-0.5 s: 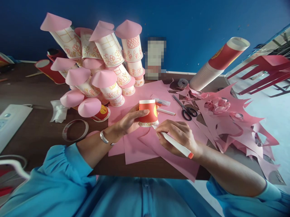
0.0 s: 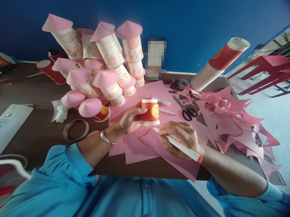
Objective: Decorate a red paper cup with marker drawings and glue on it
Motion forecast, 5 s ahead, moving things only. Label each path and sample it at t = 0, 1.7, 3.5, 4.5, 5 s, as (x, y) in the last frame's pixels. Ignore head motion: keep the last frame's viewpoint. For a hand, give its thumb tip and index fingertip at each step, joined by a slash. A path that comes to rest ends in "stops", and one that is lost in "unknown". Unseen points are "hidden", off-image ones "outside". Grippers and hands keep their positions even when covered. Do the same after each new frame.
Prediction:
white marker with red end: (179, 145) (180, 144) (180, 143) (175, 141) (174, 141)
right hand: (162, 133)/(160, 139) (163, 131)/(161, 136) (163, 132)/(161, 136) (159, 129)/(158, 132) (159, 129)/(158, 133)

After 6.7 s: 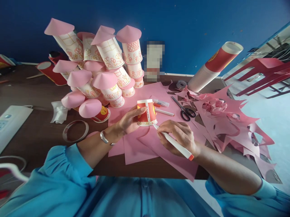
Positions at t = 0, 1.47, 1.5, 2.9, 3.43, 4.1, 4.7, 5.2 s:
white marker with red end: (174, 143) (173, 143) (173, 143) (162, 145) (173, 144) (177, 141) (175, 141) (174, 141)
left hand: (146, 107)/(155, 108) (149, 110)/(159, 103) (149, 110)/(159, 103) unknown
right hand: (160, 130)/(158, 134) (160, 131)/(159, 137) (160, 131)/(159, 137) (152, 137)/(150, 138) (158, 137)/(156, 132) (162, 128)/(161, 133) stops

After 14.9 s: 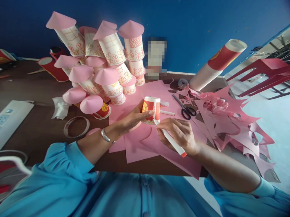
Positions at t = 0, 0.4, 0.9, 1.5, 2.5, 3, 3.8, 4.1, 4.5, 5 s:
left hand: (157, 112)/(162, 104) (160, 112)/(164, 104) (155, 109)/(162, 104) (157, 110)/(164, 100) (157, 110)/(164, 101) (148, 103)/(156, 102) (152, 107)/(158, 104) (152, 108)/(161, 98) stops

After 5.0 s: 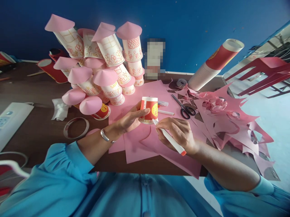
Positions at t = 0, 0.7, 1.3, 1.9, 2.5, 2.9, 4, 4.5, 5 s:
left hand: (151, 109)/(159, 100) (151, 109)/(159, 99) (152, 109)/(162, 99) (153, 111)/(161, 98) (149, 106)/(157, 97) (149, 107)/(158, 101) (151, 108)/(162, 106) (151, 108)/(163, 104) (151, 110)/(159, 105)

